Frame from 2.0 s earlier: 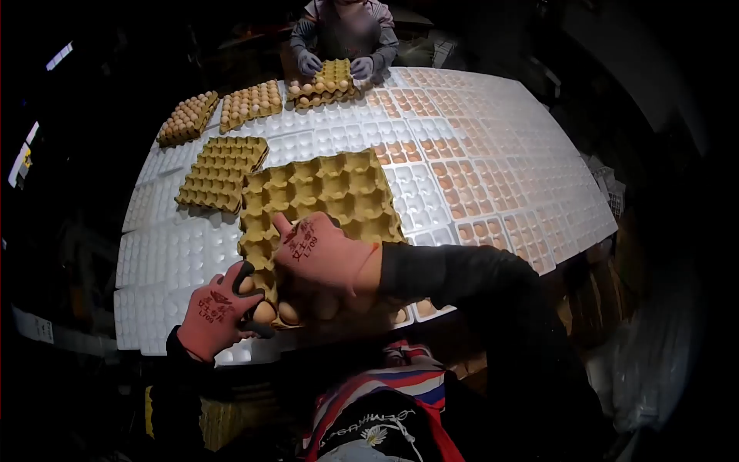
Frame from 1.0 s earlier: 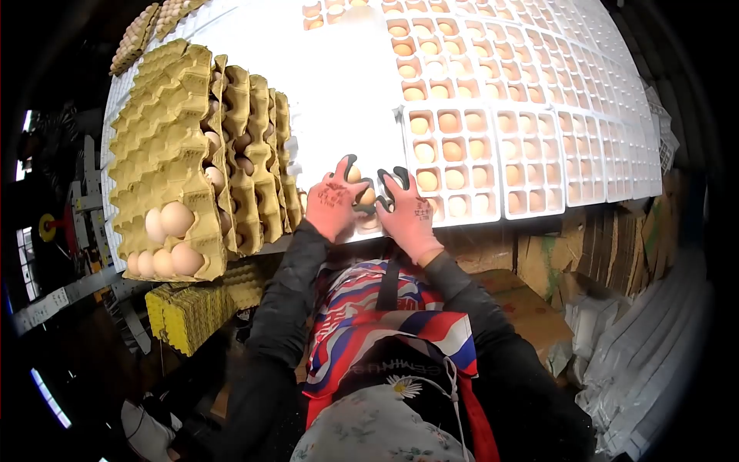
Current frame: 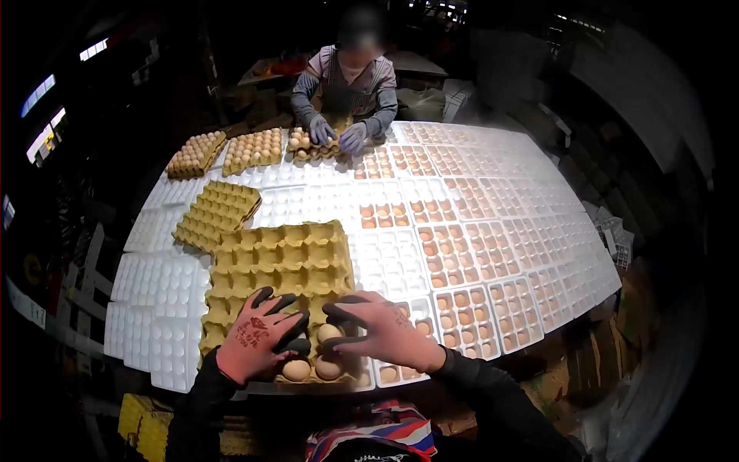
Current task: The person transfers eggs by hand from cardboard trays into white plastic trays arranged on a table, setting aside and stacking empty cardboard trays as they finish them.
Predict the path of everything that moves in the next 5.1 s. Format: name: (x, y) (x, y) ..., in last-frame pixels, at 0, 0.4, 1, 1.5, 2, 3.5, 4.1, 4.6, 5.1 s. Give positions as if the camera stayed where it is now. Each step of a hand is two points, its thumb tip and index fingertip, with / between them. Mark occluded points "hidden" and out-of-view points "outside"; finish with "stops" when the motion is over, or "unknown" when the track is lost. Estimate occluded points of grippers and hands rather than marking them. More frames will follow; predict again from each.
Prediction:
yellow cardboard egg tray: (281, 289) (281, 289) (281, 289) (281, 289) (281, 289) (204, 166) (213, 212) stops
handful of eggs: (271, 341) (192, 319) (227, 358) (250, 344) (387, 334) hidden hidden hidden hidden
handful of eggs: (331, 336) (313, 348) (288, 363) (464, 293) (427, 294) hidden hidden hidden hidden
handful of eggs: hidden hidden hidden hidden hidden hidden (206, 261) (183, 245) (211, 223)
handful of eggs: hidden hidden hidden hidden hidden hidden hidden (320, 212) (345, 218)
left hand: (296, 353)/(304, 316) (175, 288)/(186, 308) (228, 376)/(226, 339) (259, 383)/(252, 333) (401, 343)/(386, 328) (106, 221)/(94, 212) (182, 271)/(180, 247) (172, 237)/(184, 231) (212, 227)/(226, 217)
right hand: (339, 344)/(331, 302) (332, 385)/(321, 356) (294, 389)/(293, 365) (492, 284)/(460, 272) (429, 304)/(423, 291) (208, 206)/(220, 179) (195, 219)/(201, 207) (309, 201)/(307, 200) (341, 210)/(335, 199)

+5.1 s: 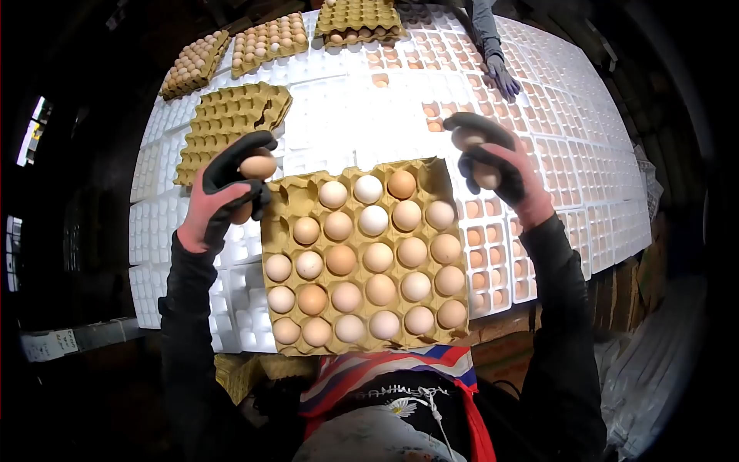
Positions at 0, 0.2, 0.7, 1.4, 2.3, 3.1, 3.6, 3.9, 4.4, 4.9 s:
handful of eggs: (252, 182) (364, 168) (474, 160) hidden hidden hidden hidden hidden hidden hidden
handful of eggs: (477, 156) (409, 174) (494, 181) hidden hidden hidden hidden hidden hidden hidden
handful of eggs: hidden hidden hidden hidden (302, 227) (447, 116) (393, 121) (376, 135) hidden hidden
handful of eggs: hidden hidden hidden hidden (362, 171) (481, 140) (446, 127) hidden hidden hidden
left hand: (254, 186)/(270, 156) (347, 200)/(367, 168) (455, 180)/(474, 164) (481, 114)/(487, 97) (300, 250)/(296, 216) (441, 136)/(449, 113) (397, 129)/(401, 113) (383, 138)/(382, 126) (388, 140)/(395, 120) (218, 194)/(245, 166)
right hand: (479, 148)/(454, 121) (410, 194)/(415, 172) (499, 179)/(495, 175) (506, 168)/(501, 148) (369, 159)/(349, 131) (480, 143)/(483, 138) (437, 135)/(443, 118) (412, 133)/(414, 116) (478, 237)/(463, 199) (410, 245)/(393, 219)

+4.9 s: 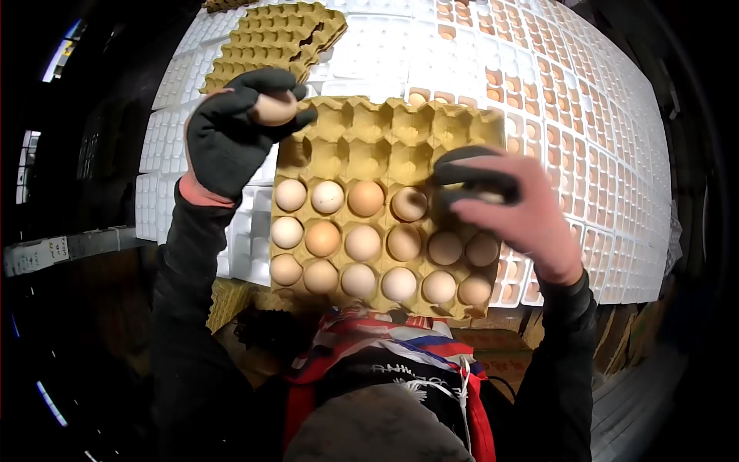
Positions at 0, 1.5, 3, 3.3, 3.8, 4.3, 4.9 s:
yellow cardboard egg tray: (387, 208) (387, 208) (384, 170) (280, 185) (252, 181) stops
handful of eggs: (273, 107) (450, 42) hidden hidden hidden hidden hidden
handful of eggs: (479, 196) (468, 53) hidden hidden hidden hidden hidden
handful of eggs: hidden hidden hidden hidden (172, 218) (166, 185) (177, 212)
handful of eggs: hidden hidden hidden hidden (264, 213) (248, 213) (291, 252)
left hand: (236, 93)/(279, 67) (454, 58)/(462, 47) (290, 194)/(299, 188) (237, 200)/(244, 196) (140, 151)/(149, 133) (158, 205)/(173, 187) (171, 226)/(186, 193)
right hand: (460, 207)/(446, 170) (463, 55)/(472, 42) (351, 192)/(360, 178) (332, 200)/(340, 187) (303, 159)/(321, 121) (238, 231)/(237, 192) (301, 289)/(283, 252)

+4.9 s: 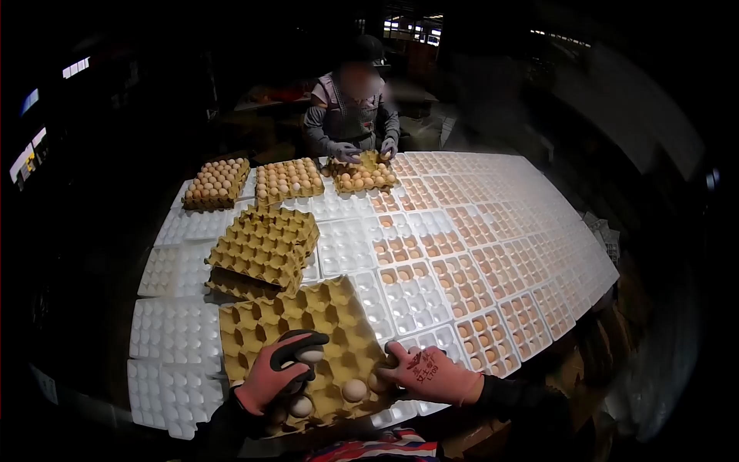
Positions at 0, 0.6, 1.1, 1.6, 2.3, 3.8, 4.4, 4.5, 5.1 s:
handful of eggs: (303, 360) (394, 318) (398, 308) (404, 308) (403, 296) hidden hidden hidden hidden
handful of eggs: (383, 375) (476, 311) (426, 284) (431, 287) (425, 292) hidden hidden hidden hidden
handful of eggs: hidden hidden hidden hidden hidden (208, 377) (417, 402) (447, 348) (413, 339)
handful of eggs: hidden hidden hidden hidden hidden (291, 367) (432, 316) (431, 315) (445, 322)
left hand: (309, 366)/(322, 339) (400, 346)/(401, 315) (391, 319)/(398, 307) (393, 310)/(395, 301) (385, 229)/(388, 203) (212, 397)/(214, 367) (382, 398)/(384, 383) (448, 353)/(439, 350) (424, 347)/(417, 331)
right hand: (403, 391)/(384, 372) (490, 300)/(471, 300) (424, 289)/(426, 275) (432, 289)/(435, 276) (416, 303)/(418, 289) (294, 396)/(282, 373) (434, 315)/(435, 309) (428, 323)/(437, 308) (448, 332)/(450, 319)

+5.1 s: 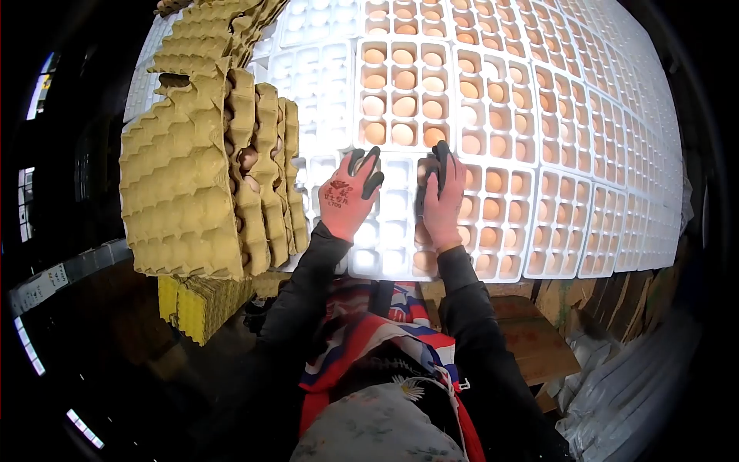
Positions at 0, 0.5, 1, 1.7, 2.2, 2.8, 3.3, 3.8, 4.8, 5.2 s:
yellow cardboard egg tray: (194, 70) (194, 70) (194, 70) (194, 70) (199, 50) (194, 43) hidden hidden hidden hidden
yellow cardboard egg tray: (179, 185) (179, 185) (129, 78) (200, 22) (195, 28) (191, 20) (210, 30) stops
pile of empty cardboard trays: hidden hidden hidden (184, 88) (185, 66) (182, 59) (143, 80) hidden hidden hidden
handful of eggs: hidden hidden hidden hidden hidden (184, 140) (181, 131) (143, 141) (193, 104) (295, 26)
handful of eggs: hidden hidden hidden hidden hidden hidden (146, 129) (140, 145) (202, 71) (314, 18)
left hand: (378, 186)/(375, 155) (122, 245)/(102, 221) (99, 161)/(100, 140) (150, 49)/(156, 47) (154, 74)/(150, 73) (148, 60)/(151, 55) (151, 149)/(154, 108) (115, 148)/(121, 136) (162, 131)/(167, 102) (268, 37)/(283, 19)
right hand: (431, 175)/(445, 154) (383, 164)/(381, 136) outside (181, 37)/(199, 25) (193, 50)/(207, 29) (182, 49)/(197, 28) (150, 139)/(145, 111) (121, 145)/(139, 125) (197, 88)/(212, 69) (307, 21)/(326, 15)

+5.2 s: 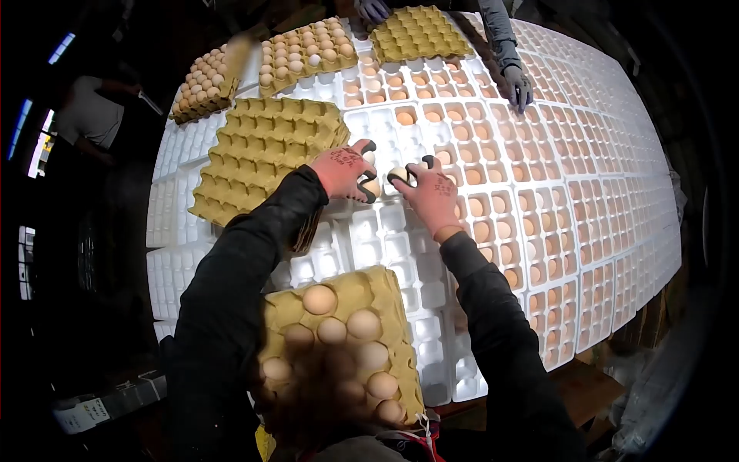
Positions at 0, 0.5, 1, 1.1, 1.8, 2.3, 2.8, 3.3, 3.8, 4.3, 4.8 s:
handful of eggs: hidden hidden hidden hidden (293, 343) (308, 375) (325, 314) (360, 229) hidden hidden hidden
handful of eggs: hidden hidden hidden hidden (355, 336) (342, 325) (418, 323) (403, 244) hidden hidden hidden
brown egg: hidden hidden hidden hidden hidden hidden hidden hidden hidden (255, 367) (222, 367)
left hand: (362, 201)/(371, 176) (408, 160)/(405, 140) (407, 157)/(399, 133) (417, 150)/(409, 122) (303, 358)/(293, 322) (311, 383)/(297, 358) (323, 345)/(317, 316) (348, 250)/(365, 226) (415, 227)/(431, 208) (257, 374)/(246, 329) (228, 380)/(209, 346)
right hand: (399, 181)/(414, 173) (409, 156)/(412, 131) (414, 156)/(415, 134) (409, 150)/(414, 132) (368, 348)/(348, 307) (340, 334)/(319, 277) (415, 330)/(403, 299) (406, 243)/(414, 221) (448, 198)/(452, 176) (304, 376)/(281, 348) (288, 377)/(266, 351)

